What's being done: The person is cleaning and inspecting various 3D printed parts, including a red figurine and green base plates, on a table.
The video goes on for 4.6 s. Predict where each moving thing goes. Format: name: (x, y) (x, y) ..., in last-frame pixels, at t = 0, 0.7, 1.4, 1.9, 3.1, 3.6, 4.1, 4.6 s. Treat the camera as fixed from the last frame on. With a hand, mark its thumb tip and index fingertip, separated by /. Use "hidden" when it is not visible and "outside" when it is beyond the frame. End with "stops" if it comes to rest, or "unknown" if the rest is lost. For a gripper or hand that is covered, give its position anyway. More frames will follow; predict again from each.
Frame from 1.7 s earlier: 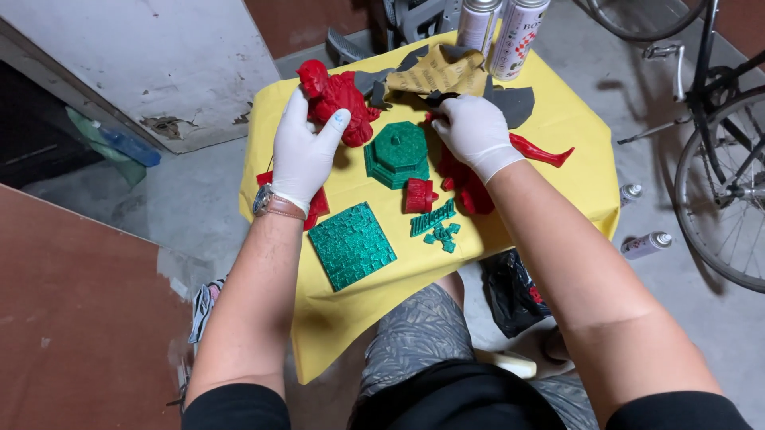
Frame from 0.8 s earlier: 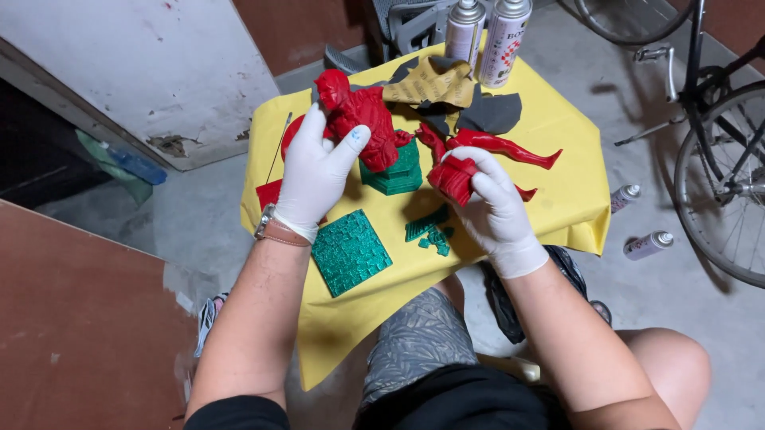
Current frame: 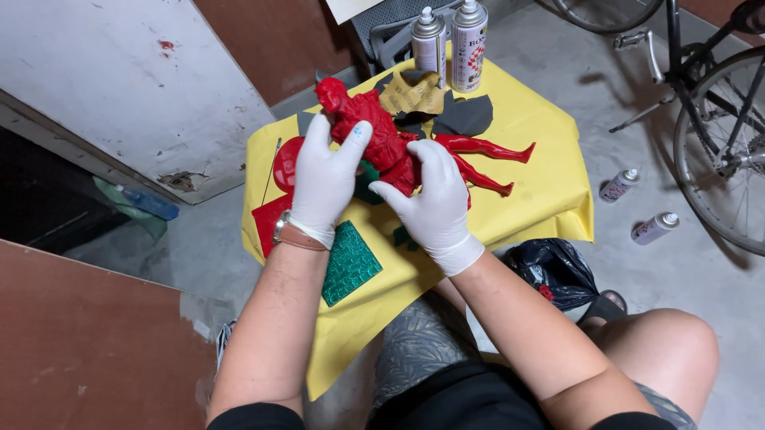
red figurine torso with head: (362, 122) (366, 122) (347, 115) (348, 124) (348, 125) (353, 120) (339, 122) (337, 124)
small red figurine waist piece: (403, 174) (409, 167) (376, 149) (375, 157) (372, 158) (376, 154) (366, 158) (364, 161)
left hand: (370, 120)/(342, 99) (379, 120)/(346, 99) (360, 120)/(328, 94) (362, 132)/(333, 103) (362, 135)/(332, 104) (362, 130)/(337, 96) (347, 128)/(327, 107) (345, 132)/(325, 110)
right hand: (374, 183)/(410, 144) (387, 180)/(419, 146) (357, 165)/(381, 142) (367, 170)/(377, 144) (371, 169)/(373, 145) (372, 164)/(372, 143) (366, 189)/(388, 144) (376, 186)/(376, 122)

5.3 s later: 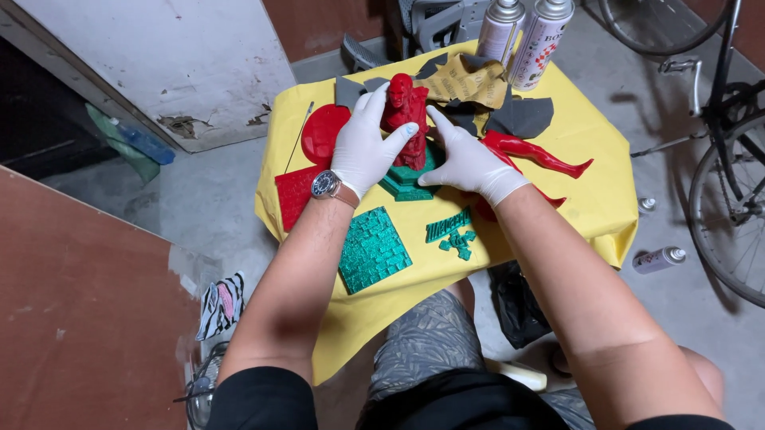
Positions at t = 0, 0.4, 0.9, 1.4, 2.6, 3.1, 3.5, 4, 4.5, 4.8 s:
red figurine arm: hidden hidden hidden hidden (440, 132) (445, 118) (445, 134) (434, 130) (445, 106) (440, 105)
right hand: (420, 183)/(427, 107) (414, 167)/(439, 100) (416, 164)/(434, 110) (416, 166)/(433, 114) (448, 136)/(453, 129) (450, 125)/(452, 110) (437, 119)/(451, 98) (435, 108)/(443, 102) (445, 114)/(443, 88) (441, 109)/(439, 85)

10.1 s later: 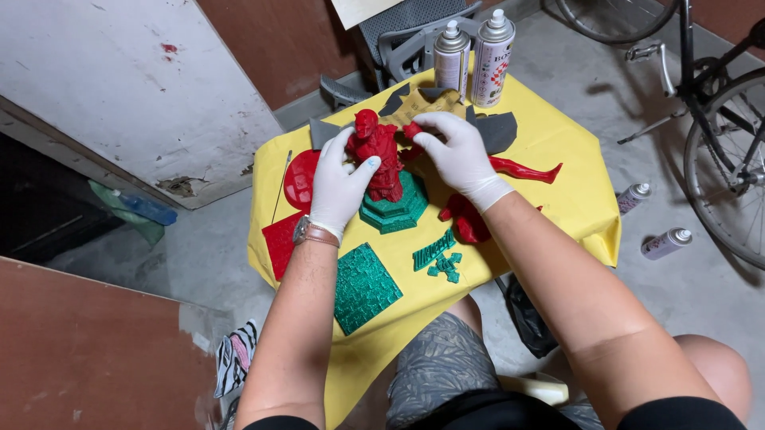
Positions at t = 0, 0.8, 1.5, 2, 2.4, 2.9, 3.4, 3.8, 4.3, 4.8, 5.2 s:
red figurine arm: (411, 137) (402, 143) (399, 138) (398, 136) (395, 138) (395, 136) (396, 135) (394, 139) stops
left hand: (380, 158)/(354, 127) (383, 161)/(354, 128) (382, 160)/(357, 127) (382, 159)/(357, 126) (379, 161)/(352, 126) (342, 149)/(346, 122) (355, 152)/(354, 132) (372, 178)/(349, 133) (375, 196)/(343, 138) (379, 193)/(346, 133) (379, 193)/(346, 132)
right hand: (415, 136)/(416, 117) (405, 145)/(403, 128) (399, 142)/(394, 126) (394, 152)/(392, 117) (382, 162)/(388, 120) (382, 158)/(394, 117) (385, 157)/(397, 116) (383, 161)/(395, 117) (383, 160)/(391, 116) (376, 176)/(389, 114) (370, 191)/(392, 117)

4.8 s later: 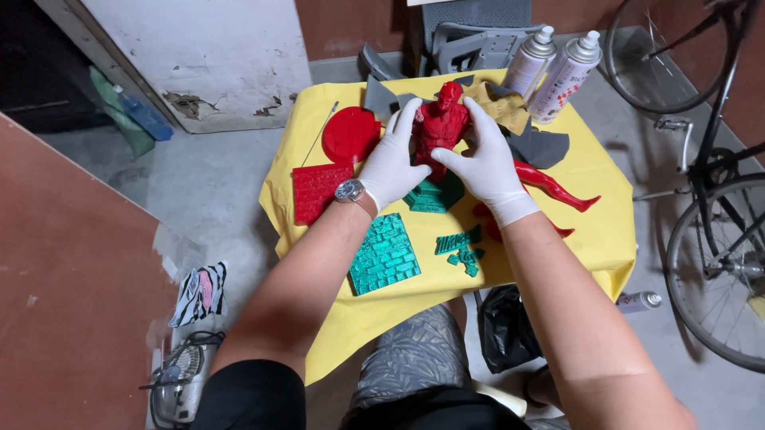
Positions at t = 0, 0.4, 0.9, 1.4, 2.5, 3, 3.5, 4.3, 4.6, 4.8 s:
left hand: (430, 169)/(421, 99) (433, 168)/(422, 98) (420, 167)/(423, 96) (419, 172)/(419, 98) (418, 146)/(420, 98) (444, 146)/(423, 100) (445, 146)/(424, 97) (443, 143)/(424, 94) (440, 143)/(426, 96) (448, 143)/(427, 99)
right hand: (432, 152)/(467, 95) (423, 164)/(471, 98) (439, 177)/(474, 100) (439, 174)/(471, 99) (442, 171)/(481, 94) (469, 143)/(483, 93) (469, 120)/(473, 102) (470, 126)/(467, 104) (465, 121)/(462, 97) (465, 119)/(463, 97)

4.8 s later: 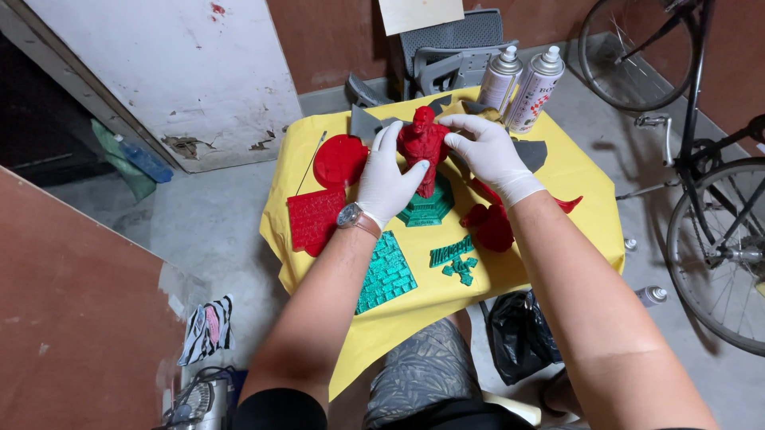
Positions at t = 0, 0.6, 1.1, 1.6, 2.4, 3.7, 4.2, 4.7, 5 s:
red square textured plate: (316, 217) (316, 217) (316, 217) (316, 217) (316, 217) (302, 175) (335, 214) stops
left hand: (428, 162)/(404, 124) (452, 149)/(398, 123) stops
right hand: (443, 138)/(439, 119) (440, 138)/(437, 120) (475, 139)/(475, 118) (509, 319)/(505, 301) (421, 265)/(407, 242) (324, 166)/(318, 150) (331, 194)/(331, 187) (355, 280)/(349, 260) (352, 284)/(341, 259)

